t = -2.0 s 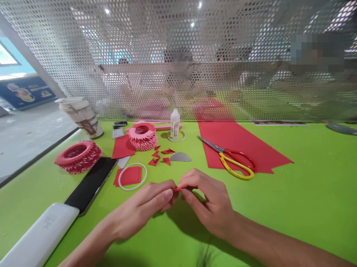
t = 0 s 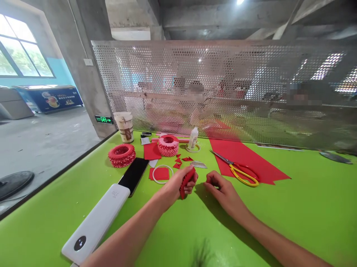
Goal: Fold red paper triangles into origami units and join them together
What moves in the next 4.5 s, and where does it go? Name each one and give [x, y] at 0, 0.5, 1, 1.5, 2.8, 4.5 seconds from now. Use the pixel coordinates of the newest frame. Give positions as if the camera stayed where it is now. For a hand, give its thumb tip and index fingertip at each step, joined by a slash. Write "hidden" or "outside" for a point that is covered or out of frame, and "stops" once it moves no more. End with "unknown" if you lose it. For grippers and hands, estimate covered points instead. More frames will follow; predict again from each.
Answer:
strip of joined red origami units: [186, 182] [188, 178] [193, 181] [205, 192] [211, 198] [213, 199]
small red folded paper triangle: hidden [208, 186] [211, 181] [221, 191] [222, 198] [223, 200]
left hand: [196, 165]/[196, 180] [194, 162]/[195, 177] [198, 170]/[200, 188] [214, 193]/[204, 204] [218, 195]/[206, 208] [220, 194]/[207, 211]
right hand: [206, 182]/[209, 188] [202, 187]/[206, 189] [210, 184]/[208, 182] [217, 192]/[218, 193] [222, 199]/[221, 199] [220, 199]/[220, 201]

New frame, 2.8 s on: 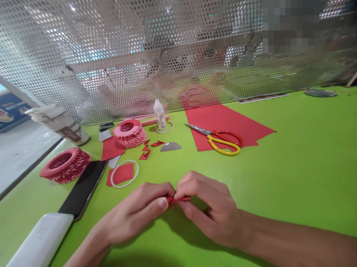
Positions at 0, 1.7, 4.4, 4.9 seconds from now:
left hand: [174, 198]/[167, 213] [176, 196]/[168, 218] [171, 188]/[164, 210] [175, 193]/[165, 216]

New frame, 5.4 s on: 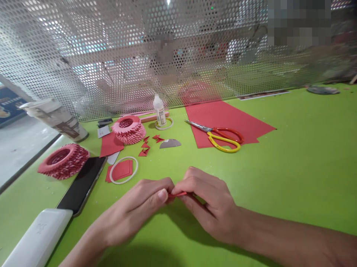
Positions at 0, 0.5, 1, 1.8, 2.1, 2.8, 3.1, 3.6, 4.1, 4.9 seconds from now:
strip of joined red origami units: [171, 194] [171, 192] [172, 194] [159, 172] [156, 167] [155, 170] [157, 167] [151, 173] [154, 181] [167, 195]
small red folded paper triangle: [181, 194] [180, 190] [182, 191] [182, 177] [181, 183] [180, 185] [180, 184] [184, 178] [181, 182] [185, 193]
right hand: [181, 193]/[170, 199] [178, 191]/[169, 193] [175, 191]/[174, 198] [177, 178]/[177, 182] [176, 183]/[176, 190] [176, 185]/[177, 191] [176, 183]/[177, 191] [179, 178]/[180, 186] [180, 182]/[178, 188] [180, 194]/[176, 199]

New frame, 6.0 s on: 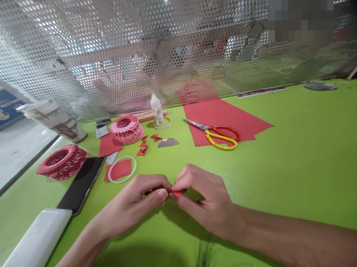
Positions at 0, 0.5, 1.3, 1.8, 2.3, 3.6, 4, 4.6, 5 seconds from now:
strip of joined red origami units: [166, 192] [166, 193] [166, 195] [149, 192] [149, 193] [155, 185] [156, 186] [154, 201] [154, 201]
small red folded paper triangle: [177, 194] [178, 197] [176, 195] [176, 196] [176, 194] [172, 190] [171, 190] hidden hidden
left hand: [172, 189]/[169, 203] [171, 189]/[170, 202] [171, 189]/[167, 205] [172, 189]/[171, 201] [173, 191]/[171, 202] [171, 185]/[169, 198] [171, 185]/[173, 195] [171, 177]/[164, 209] [170, 177]/[161, 205]
right hand: [175, 192]/[176, 198] [178, 196]/[176, 204] [177, 195]/[173, 202] [176, 194]/[174, 203] [176, 192]/[173, 198] [176, 188]/[168, 194] [174, 189]/[171, 195] [172, 184]/[173, 192] [169, 184]/[172, 195]

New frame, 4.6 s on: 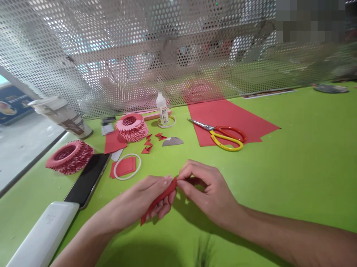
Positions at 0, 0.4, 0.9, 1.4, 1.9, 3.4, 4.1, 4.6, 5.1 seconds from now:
strip of joined red origami units: [160, 198] [160, 198] [146, 195] [146, 190] [160, 177] [166, 176] [115, 171] [139, 167] [143, 170]
small red folded paper triangle: [160, 136] [160, 136] [160, 136] [160, 136] [182, 185] [186, 177] [142, 155] [153, 157] [153, 159]
left hand: [178, 175]/[170, 207] [176, 175]/[167, 202] [169, 167]/[166, 190] [163, 163]/[167, 171] [178, 195]/[178, 173] [180, 176]/[175, 186] [99, 171]/[131, 187] [135, 164]/[148, 180] [140, 168]/[158, 181]
right hand: [178, 182]/[178, 190] [175, 183]/[177, 193] [175, 158]/[175, 161] [163, 138]/[164, 141] [176, 184]/[184, 179] [185, 169]/[191, 172] [155, 159]/[126, 156] [158, 160]/[145, 161] [157, 160]/[146, 164]

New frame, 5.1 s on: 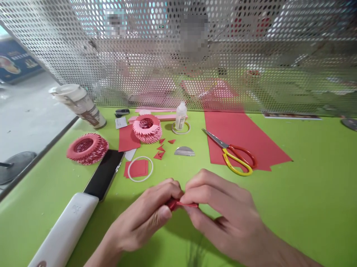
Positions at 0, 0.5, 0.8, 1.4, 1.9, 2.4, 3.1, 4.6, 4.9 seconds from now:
strip of joined red origami units: [172, 205] [174, 205] [174, 204] [178, 200] [170, 223] [165, 206] [168, 197] [171, 197] [174, 195]
small red folded paper triangle: [188, 205] [189, 207] [188, 206] [181, 200] hidden hidden hidden hidden hidden
small red folded paper triangle: [158, 156] [158, 156] [158, 156] [158, 156] [158, 156] [168, 160] [187, 195] [179, 199] [179, 195]
left hand: [175, 212]/[183, 214] [176, 213]/[183, 217] [177, 212]/[180, 216] [183, 203]/[182, 215] [172, 211]/[175, 236] [166, 183]/[174, 209] [170, 200]/[174, 204] [181, 200]/[180, 210] [179, 196]/[178, 210]
right hand: [188, 202]/[182, 212] [189, 205]/[184, 215] [188, 204]/[183, 213] [189, 199]/[182, 209] [164, 159]/[160, 156] [162, 158]/[161, 157] [181, 195]/[182, 204] [184, 199]/[177, 209] [182, 194]/[177, 204]

